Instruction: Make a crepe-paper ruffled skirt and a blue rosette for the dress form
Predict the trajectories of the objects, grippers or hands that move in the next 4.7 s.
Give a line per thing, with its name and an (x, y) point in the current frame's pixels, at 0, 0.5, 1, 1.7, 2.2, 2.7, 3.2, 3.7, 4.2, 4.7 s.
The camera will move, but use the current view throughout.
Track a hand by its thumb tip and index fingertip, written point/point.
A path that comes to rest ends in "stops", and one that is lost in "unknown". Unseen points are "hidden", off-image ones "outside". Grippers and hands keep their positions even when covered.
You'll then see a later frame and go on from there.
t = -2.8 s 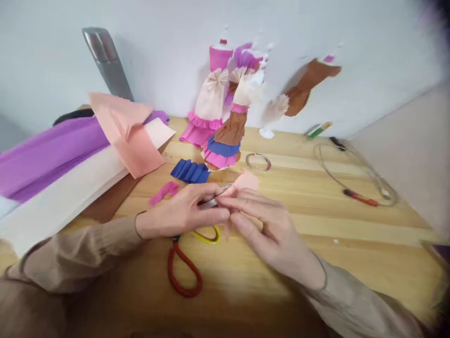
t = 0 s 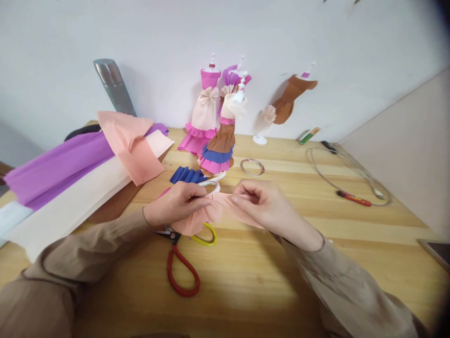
peach crepe-paper ruffle: (214, 209) (209, 211) (213, 213) (215, 217) (213, 217) (212, 220) (213, 220) stops
left hand: (213, 199)/(193, 207) (216, 202)/(195, 211) (219, 207)/(201, 215) (218, 207)/(199, 216) (217, 207)/(199, 216) (218, 208)/(201, 218) (221, 212)/(202, 220) (220, 210)/(202, 218) (222, 209)/(201, 217) (224, 213)/(199, 220)
right hand: (229, 196)/(240, 206) (230, 197)/(229, 201) (229, 199)/(231, 206) (225, 205)/(226, 213) (223, 203)/(227, 211) (220, 203)/(228, 210) (218, 201)/(238, 204) (227, 200)/(238, 208) (228, 205)/(233, 213) (224, 206)/(232, 209)

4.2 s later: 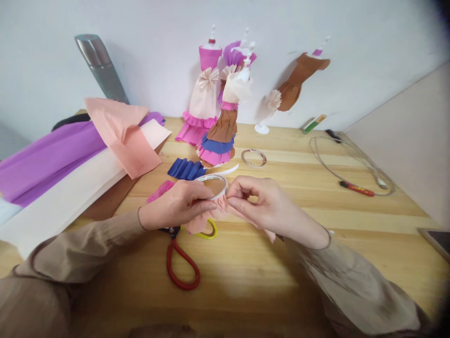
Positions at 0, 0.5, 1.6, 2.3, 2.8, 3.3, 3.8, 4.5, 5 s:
right hand: (229, 199)/(234, 207) (225, 200)/(233, 203) (231, 203)/(236, 200) (229, 199)/(235, 206) (231, 202)/(244, 207) (228, 200)/(239, 207) (233, 199)/(246, 208) (233, 198)/(240, 205) (225, 205)/(234, 211)

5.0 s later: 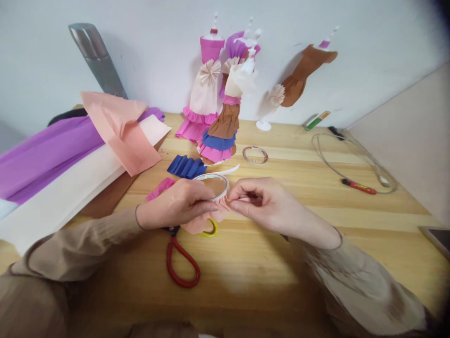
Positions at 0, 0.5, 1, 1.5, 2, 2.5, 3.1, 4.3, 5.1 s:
peach crepe-paper ruffle: (217, 212) (214, 214) (216, 215) (238, 186) (225, 196) (230, 194) (224, 216) (225, 237) (221, 229)
white double-sided tape roll: (212, 186) (212, 186) (213, 190) (232, 163) (220, 167) (226, 163) (223, 184) (232, 196) (224, 183)
left hand: (224, 207)/(200, 214) (225, 210)/(210, 219) (225, 213)/(211, 223) (166, 159)/(188, 189) (235, 214)/(220, 229) (222, 204)/(214, 231) (222, 188)/(222, 189) (229, 204)/(197, 213) (227, 202)/(212, 214)
right hand: (226, 203)/(235, 210) (228, 199)/(237, 205) (225, 201)/(225, 205) (253, 176)/(255, 177) (238, 183)/(241, 186) (241, 179)/(243, 181) (230, 195)/(234, 202) (247, 209)/(261, 210) (241, 213)/(248, 222)

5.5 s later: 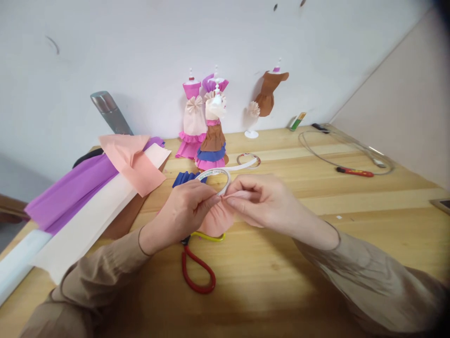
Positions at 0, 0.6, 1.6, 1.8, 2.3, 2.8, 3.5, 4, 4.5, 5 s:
peach crepe-paper ruffle: (218, 217) (220, 215) (222, 214) (222, 214) (220, 214) (218, 220) (219, 212) (221, 211) (219, 212) (219, 206)
white double-sided tape roll: (214, 181) (213, 182) (215, 185) (215, 186) (216, 186) (209, 189) (215, 185) (214, 184) (213, 182) (214, 178)
right hand: (225, 198)/(234, 204) (225, 196)/(238, 200) (232, 195)/(237, 201) (230, 197)/(231, 204) (228, 193)/(234, 199) (231, 195)/(232, 203) (228, 194)/(236, 200) (228, 190)/(240, 196) (223, 191)/(241, 190) (226, 185)/(245, 191)

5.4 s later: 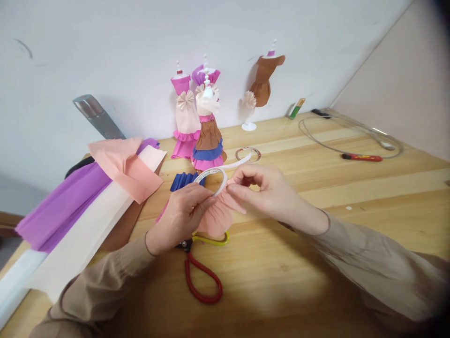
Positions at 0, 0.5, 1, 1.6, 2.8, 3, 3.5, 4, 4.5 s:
peach crepe-paper ruffle: (218, 213) (216, 214) (217, 214) (218, 216) (217, 214) (219, 218) (221, 230) (221, 224) (222, 222)
white double-sided tape roll: (211, 182) (209, 182) (211, 183) (212, 184) (216, 182) (217, 191) (224, 202) (229, 195) (231, 193)
left hand: (215, 196)/(208, 212) (214, 196)/(207, 212) (215, 197)/(208, 213) (217, 200)/(205, 216) (213, 196)/(208, 210) (217, 202)/(208, 215) (222, 215)/(224, 216) (205, 182)/(210, 196) (211, 196)/(200, 209)
right hand: (227, 186)/(241, 193) (227, 191)/(234, 198) (226, 191)/(238, 198) (226, 191)/(239, 197) (239, 194)/(247, 201) (247, 196)/(249, 204) (244, 205)/(235, 214) (254, 192)/(249, 209) (252, 193)/(249, 208)

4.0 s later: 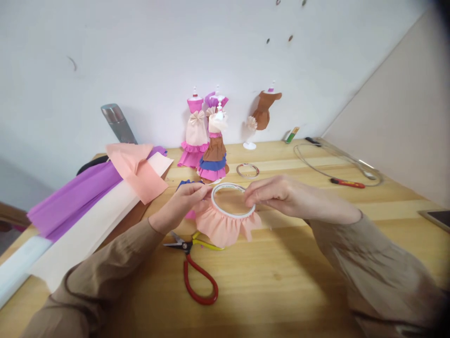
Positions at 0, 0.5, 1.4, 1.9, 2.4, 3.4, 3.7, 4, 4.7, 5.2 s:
peach crepe-paper ruffle: (224, 224) (225, 223) (228, 211) (223, 213) (223, 212) (216, 218) (219, 226) (219, 226) (216, 209) (233, 236)
white double-sided tape roll: (233, 200) (234, 198) (233, 189) (232, 192) (233, 191) (226, 185) (232, 190) (233, 189) (226, 175) (246, 197)
red and yellow scissors: (199, 263) (199, 263) (199, 263) (199, 263) (199, 263) (199, 263) (199, 263) (201, 265) (249, 240) (285, 213)
left hand: (214, 186)/(215, 199) (217, 199)/(206, 210) (206, 189)/(196, 196) (214, 189)/(213, 192) (215, 203)/(205, 205) (192, 207)/(190, 209) (192, 214)/(185, 216) (199, 214)/(193, 217) (193, 201)/(188, 203) (207, 224)/(201, 228)
right hand: (254, 199)/(249, 214) (252, 200)/(249, 213) (251, 194)/(247, 205) (250, 195)/(245, 207) (252, 193)/(243, 202) (264, 168)/(264, 167) unknown

